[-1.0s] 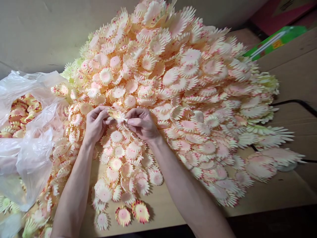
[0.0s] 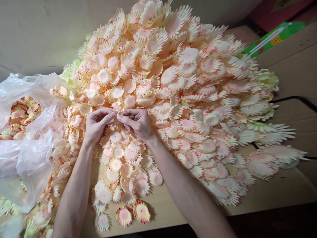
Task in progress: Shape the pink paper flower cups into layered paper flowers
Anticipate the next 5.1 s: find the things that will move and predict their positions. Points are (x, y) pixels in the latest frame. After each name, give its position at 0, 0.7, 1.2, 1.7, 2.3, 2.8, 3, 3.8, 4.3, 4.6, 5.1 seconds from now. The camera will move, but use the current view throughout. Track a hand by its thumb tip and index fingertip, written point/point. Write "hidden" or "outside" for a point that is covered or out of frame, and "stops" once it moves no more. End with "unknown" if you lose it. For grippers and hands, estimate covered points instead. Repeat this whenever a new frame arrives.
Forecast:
small stack of pale pink paper flower cups: (116, 116) (116, 116) (110, 114) (116, 115) (111, 113) (116, 116) (117, 117) (118, 116) (113, 117) (106, 112) (118, 114)
left hand: (114, 115)/(114, 115) (113, 114)/(113, 114) (105, 106)/(105, 109) (113, 113)/(112, 114) (106, 107)/(105, 108) (114, 115)/(113, 116) (115, 115)/(114, 114) (115, 116)/(116, 115) (110, 110)/(110, 113) (103, 106)/(103, 111) (113, 115)/(112, 117)
right hand: (117, 117)/(119, 122) (117, 119)/(119, 122) (132, 123)/(133, 128) (116, 119)/(119, 124) (124, 131)/(134, 134) (118, 117)/(117, 118) (119, 119)/(117, 121) (118, 121)/(117, 121) (122, 126)/(122, 126) (132, 121)/(130, 121) (118, 120)/(118, 120)

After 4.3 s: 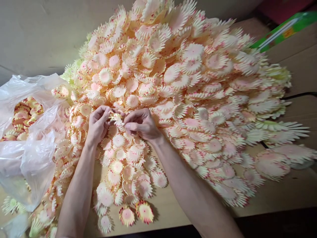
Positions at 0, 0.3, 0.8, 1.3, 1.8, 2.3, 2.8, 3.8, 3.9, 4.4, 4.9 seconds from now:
small stack of pale pink paper flower cups: (114, 117) (108, 112) (120, 114) (120, 115) (116, 116) (110, 118) hidden hidden hidden hidden hidden
red-tipped yellow paper flower cup stack: (145, 212) (145, 212) (145, 212) (145, 212) (145, 212) (145, 212) (145, 217) (113, 115) (114, 115) (112, 114) (112, 111)
left hand: (112, 110)/(112, 113) (105, 106)/(105, 111) (115, 115)/(114, 117) (116, 114)/(115, 116) (113, 109)/(114, 112) (103, 104)/(110, 111) (112, 114)/(114, 113) (112, 121)/(112, 107) (114, 123)/(113, 107) (114, 117)/(112, 110) (114, 116)/(111, 104)
right hand: (124, 126)/(124, 126) (134, 121)/(133, 121) (120, 120)/(119, 120) (118, 122)/(120, 122) (128, 127)/(131, 127) (144, 106)/(142, 118) (137, 212)/(152, 216) (112, 118)/(117, 110) (113, 116)/(120, 111) (116, 114)/(120, 112) (117, 112)/(120, 111)

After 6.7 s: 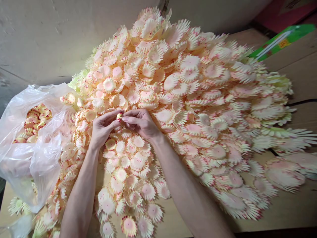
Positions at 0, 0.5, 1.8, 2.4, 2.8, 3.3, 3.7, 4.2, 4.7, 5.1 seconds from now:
red-tipped yellow paper flower cup stack: (119, 117) (120, 117) (118, 115) (117, 115) (117, 116) (115, 114) (114, 115) (110, 114) (115, 115) (117, 115)
left hand: (120, 122)/(120, 112) (120, 122)/(119, 112) (117, 119)/(117, 112) (117, 118)/(116, 112) (117, 118)/(116, 113) (115, 117)/(115, 111) (114, 117)/(114, 111) (107, 115)/(107, 108) (115, 118)/(113, 111) (116, 119)/(115, 113)
right hand: (123, 119)/(121, 122) (123, 120)/(125, 122) (120, 120)/(122, 123) (123, 126)/(127, 127) (123, 126)/(128, 128) (117, 121)/(121, 128) (119, 124)/(125, 128) (127, 112)/(132, 126) (122, 118)/(122, 120) (121, 118)/(120, 122)

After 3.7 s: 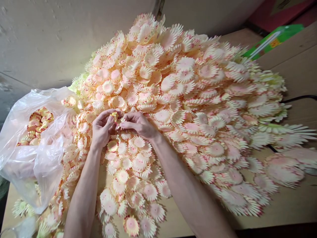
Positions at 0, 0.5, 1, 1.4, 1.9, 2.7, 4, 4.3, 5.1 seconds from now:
left hand: (114, 118)/(114, 112) (108, 116)/(108, 109) (115, 119)/(113, 112) (116, 120)/(115, 114) (117, 120)/(115, 113) (118, 121)/(116, 114) stops
right hand: (119, 125)/(125, 129) (127, 113)/(132, 127) (122, 119)/(122, 121) stops

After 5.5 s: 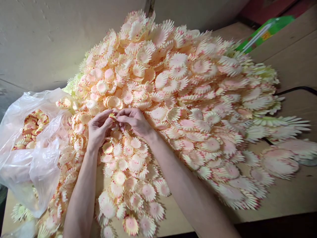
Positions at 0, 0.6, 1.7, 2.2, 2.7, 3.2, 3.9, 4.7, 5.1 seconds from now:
left hand: (113, 119)/(111, 112) (113, 120)/(112, 114) (119, 124)/(117, 117) (113, 119)/(113, 116) (104, 114)/(103, 113) (105, 115)/(105, 113) (110, 116)/(106, 114) (106, 117)/(104, 115) (111, 117)/(109, 117)
right hand: (117, 118)/(117, 120) (117, 119)/(115, 120) (118, 118)/(119, 121) (115, 116)/(116, 121) (113, 122)/(110, 123) (114, 118)/(115, 123) (112, 121)/(113, 124) stops

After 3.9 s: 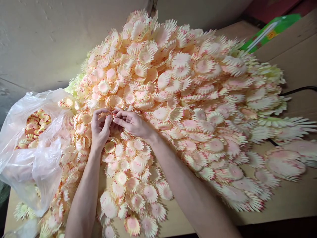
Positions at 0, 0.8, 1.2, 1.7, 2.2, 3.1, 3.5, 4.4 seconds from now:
red-tipped yellow paper flower cup stack: (112, 114) (111, 118) (113, 116) (109, 116) (100, 113) (113, 114) (114, 117) (118, 120)
left hand: (112, 116)/(108, 114) (107, 117)/(106, 115) (113, 117)/(111, 117) (102, 113)/(104, 115) (96, 111)/(96, 117) (114, 121)/(110, 109) (117, 124)/(110, 110) (122, 128)/(117, 115)
right hand: (113, 121)/(114, 124) (113, 120)/(114, 124) (114, 119)/(114, 122) (115, 118)/(116, 122) (121, 123)/(121, 127) (117, 121)/(117, 117) (119, 120)/(118, 122) (121, 121)/(120, 123)

